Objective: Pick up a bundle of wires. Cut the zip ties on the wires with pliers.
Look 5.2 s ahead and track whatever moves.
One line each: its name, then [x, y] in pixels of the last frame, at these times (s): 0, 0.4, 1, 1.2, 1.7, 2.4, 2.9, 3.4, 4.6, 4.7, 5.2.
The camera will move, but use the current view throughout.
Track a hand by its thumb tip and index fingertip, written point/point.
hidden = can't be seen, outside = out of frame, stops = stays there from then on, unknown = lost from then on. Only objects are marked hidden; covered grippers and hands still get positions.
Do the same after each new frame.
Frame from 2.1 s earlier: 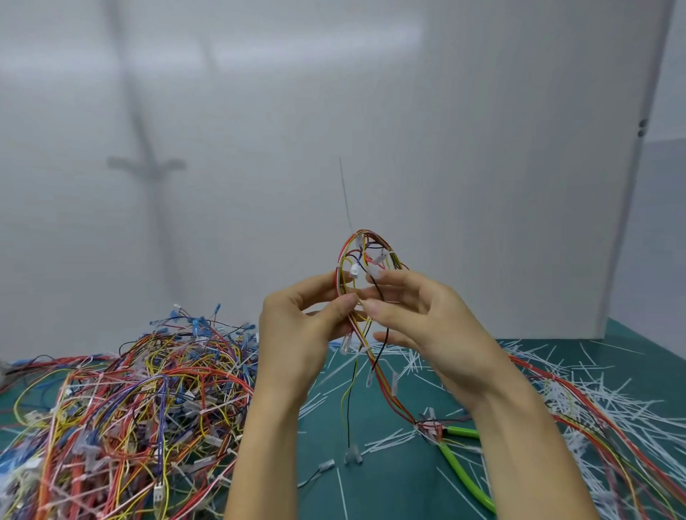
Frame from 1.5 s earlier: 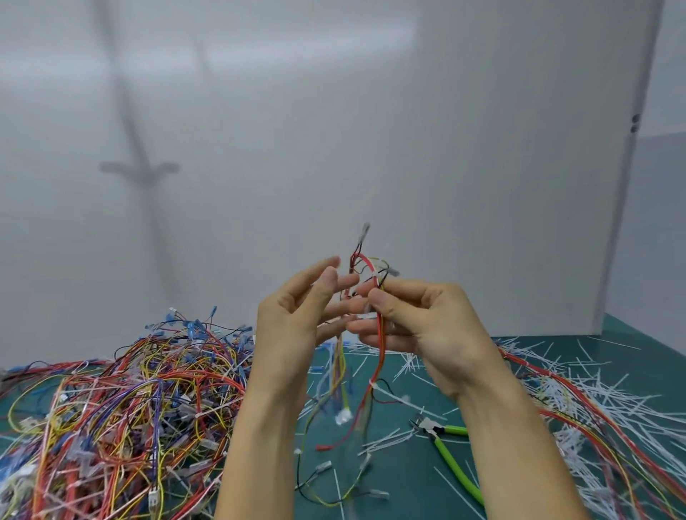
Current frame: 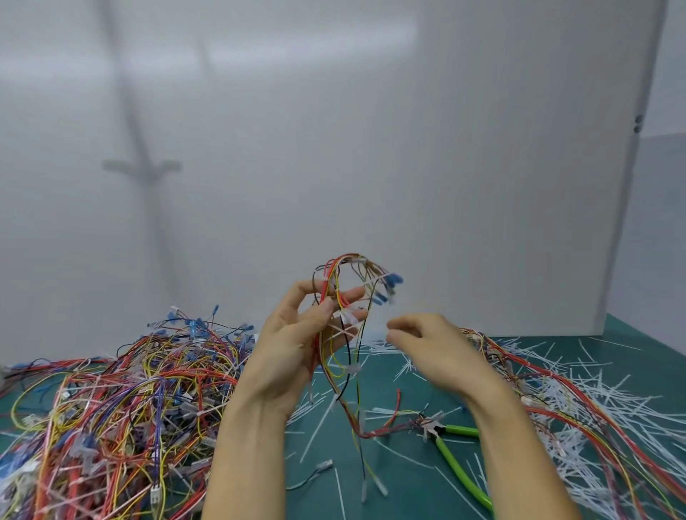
multicolored wire bundle: [327, 322] [318, 322] [311, 323] [321, 324] [342, 335] [337, 355] [336, 355] [326, 346] [348, 328] [348, 328] [339, 319]
green-handled cutting pliers: [448, 442] [448, 442] [448, 442] [448, 442] [448, 442] [448, 442] [448, 442] [448, 442] [404, 285] [406, 290] [422, 316]
left hand: [335, 299]/[336, 289] [318, 292]/[318, 279] [309, 295]/[309, 280] [329, 303]/[324, 291] [329, 375]/[346, 347] [345, 298]/[363, 307] [330, 285]/[333, 297] [319, 279]/[320, 288] [347, 298]/[336, 279] [347, 294]/[336, 273] [326, 283]/[314, 266]
right hand: [386, 331]/[382, 320] [348, 334]/[340, 331] [372, 299]/[365, 300] [363, 306]/[349, 307] [390, 293]/[370, 291] [367, 282]/[349, 306] [394, 315]/[392, 328] [457, 431]/[449, 419] [399, 256]/[394, 286] [372, 288]/[391, 296] [389, 288]/[386, 320]

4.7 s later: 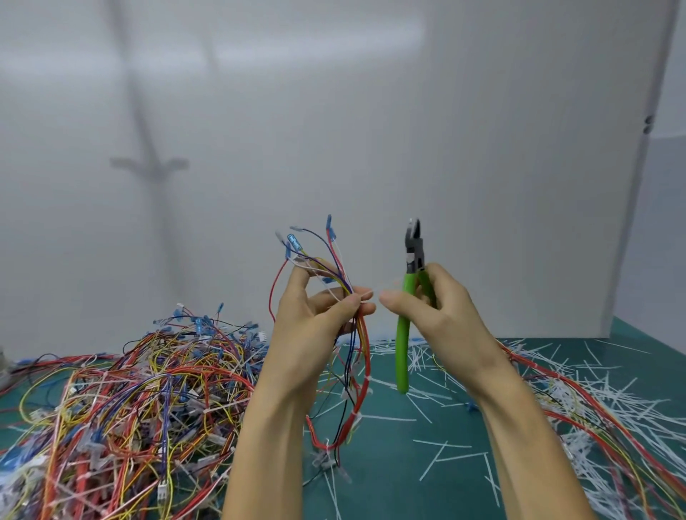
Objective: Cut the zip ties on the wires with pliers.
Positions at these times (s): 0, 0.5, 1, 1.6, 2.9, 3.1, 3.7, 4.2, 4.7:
multicolored wire bundle: [357, 327] [348, 317] [353, 318] [357, 321] [368, 322] [395, 317] [401, 305] [386, 304] [390, 303]
green-handled cutting pliers: [415, 289] [427, 316] [396, 314] [403, 316] [410, 309] [434, 299] [449, 291] [429, 293] [428, 296]
left hand: [356, 293]/[346, 271] [335, 281]/[323, 264] [348, 280]/[332, 261] [358, 284]/[344, 266] [327, 280]/[343, 265] [284, 280]/[304, 291] [367, 319]/[377, 344] [401, 339]/[399, 309] [356, 288]/[366, 270]
right hand: [382, 287]/[400, 295] [400, 287]/[395, 319] [364, 294]/[386, 339] [368, 296]/[389, 343] [366, 308]/[377, 316] [396, 295]/[402, 300] [409, 281]/[409, 284] [390, 286]/[394, 292] [395, 292]/[386, 274]

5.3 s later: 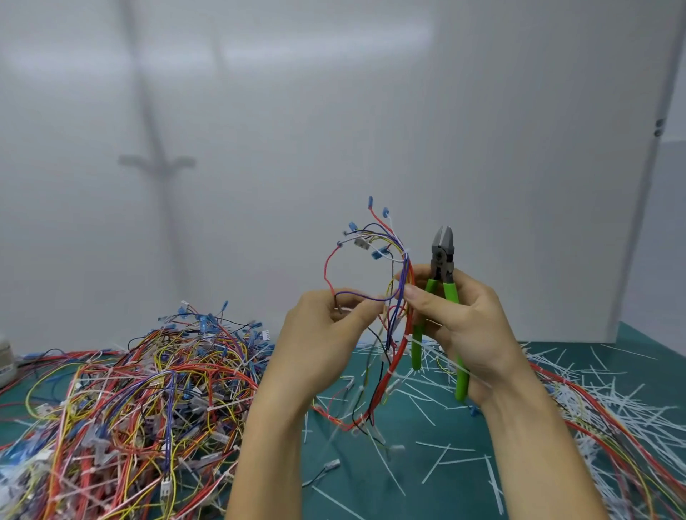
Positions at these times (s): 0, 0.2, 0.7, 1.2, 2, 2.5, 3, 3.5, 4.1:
multicolored wire bundle: [399, 306] [397, 309] [392, 323] [373, 329] [365, 326] [369, 326] [372, 326] [387, 325] [394, 321]
green-handled cutting pliers: [442, 297] [440, 295] [425, 299] [423, 308] [410, 318] [409, 318] [430, 312] [445, 296] [454, 294]
left hand: [382, 292]/[387, 304] [388, 304]/[380, 298] [386, 313]/[392, 312] [361, 294]/[373, 301] [358, 289]/[348, 285] [365, 293]/[357, 287] [341, 286]/[360, 286] [352, 290]/[351, 295] [355, 300]/[362, 300]
right hand: [404, 289]/[398, 274] [399, 287]/[397, 276] [387, 279]/[383, 278] [379, 302]/[385, 305] [387, 305]/[391, 333] [381, 302]/[389, 338] [385, 295]/[393, 315] [404, 288]/[402, 286] [416, 281]/[413, 279]

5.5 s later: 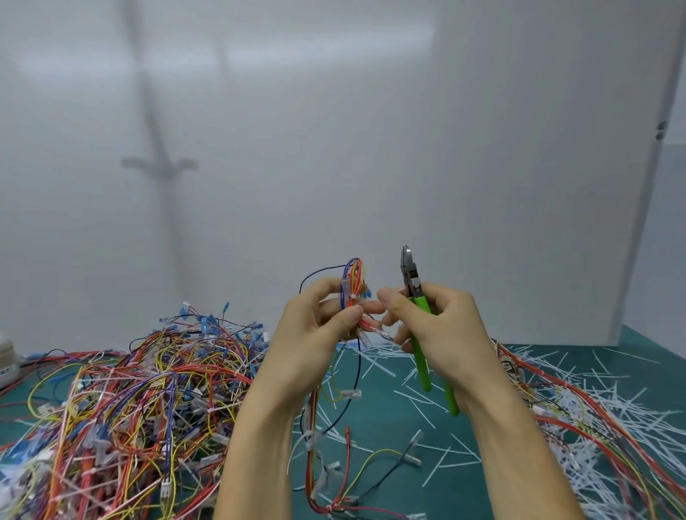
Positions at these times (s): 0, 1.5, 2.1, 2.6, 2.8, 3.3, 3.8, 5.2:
multicolored wire bundle: [343, 327] [339, 322] [327, 347] [352, 345] [356, 344] [378, 339] [364, 333] [367, 336]
green-handled cutting pliers: [421, 311] [392, 332] [404, 326] [411, 318] [411, 318] [431, 308] [430, 315] [404, 353]
left hand: [357, 308]/[366, 288] [352, 310]/[348, 286] [335, 289]/[335, 283] [354, 297]/[344, 280] [358, 296]/[343, 278] [374, 318]/[348, 279] [353, 303]/[330, 273] [358, 300]/[340, 267]
right hand: [381, 285]/[381, 303] [362, 301]/[379, 357] [352, 314]/[362, 332] [366, 296]/[366, 318] [369, 312]/[364, 318] [395, 289]/[385, 292] [419, 258]/[394, 308] [368, 298]/[394, 364]

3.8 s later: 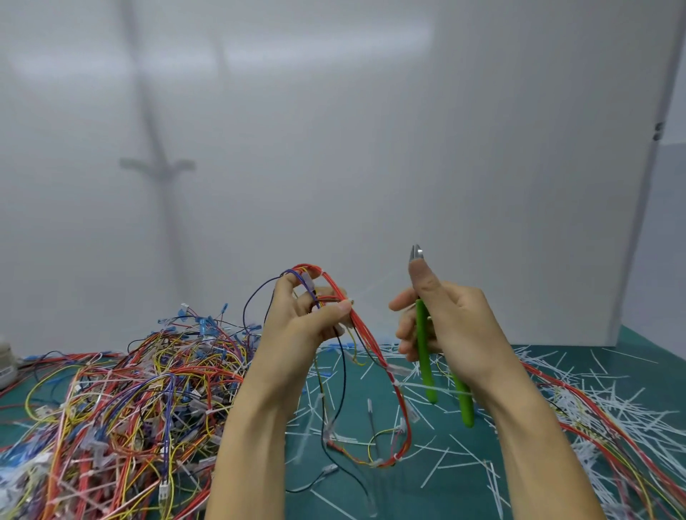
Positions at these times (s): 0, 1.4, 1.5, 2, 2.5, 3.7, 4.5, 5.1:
multicolored wire bundle: [362, 335] [365, 337] [366, 338] [374, 338] [401, 314] [383, 332] [359, 338] [359, 344]
green-handled cutting pliers: [428, 316] [403, 354] [403, 354] [409, 336] [441, 312] [414, 315] [402, 344] [405, 345]
left hand: [351, 304]/[329, 274] [357, 301]/[338, 268] [358, 301]/[339, 268] [345, 301]/[349, 277] [325, 298]/[340, 288] [375, 281]/[398, 286] [351, 279]/[371, 280] [360, 284]/[381, 293]
right hand: [417, 259]/[392, 309] [366, 299]/[392, 365] [366, 299]/[392, 364] [360, 332]/[372, 344] [401, 289]/[399, 298] [372, 295]/[365, 300] [370, 297]/[383, 349] [371, 298]/[387, 353]

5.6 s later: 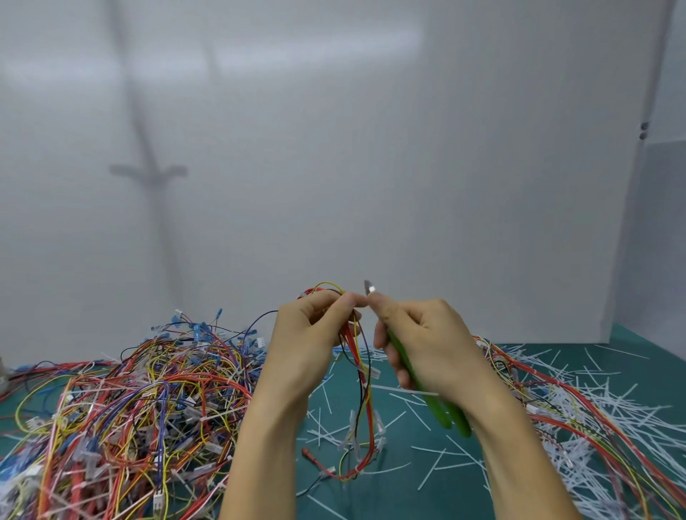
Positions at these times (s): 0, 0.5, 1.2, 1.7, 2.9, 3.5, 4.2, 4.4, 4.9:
multicolored wire bundle: [355, 348] [354, 352] [399, 328] [381, 334] [375, 342] [350, 353] [352, 351] [354, 352] [378, 350]
green-handled cutting pliers: [400, 345] [412, 337] [437, 317] [417, 320] [430, 318] [398, 336] [405, 353] [406, 355] [406, 328]
left hand: [353, 293]/[368, 309] [333, 303]/[364, 294] [284, 327]/[305, 312] [370, 298]/[392, 305] [386, 337]/[389, 331] [356, 309]/[367, 308] [360, 306]/[367, 307] [357, 303]/[363, 310] [354, 302]/[361, 285]
right hand: [369, 289]/[380, 349] [371, 303]/[365, 314] [390, 301]/[389, 301] [372, 303]/[368, 303] [390, 297]/[383, 291] [356, 319]/[390, 352] [362, 306]/[387, 359] [371, 298]/[384, 354] [361, 315]/[365, 319]

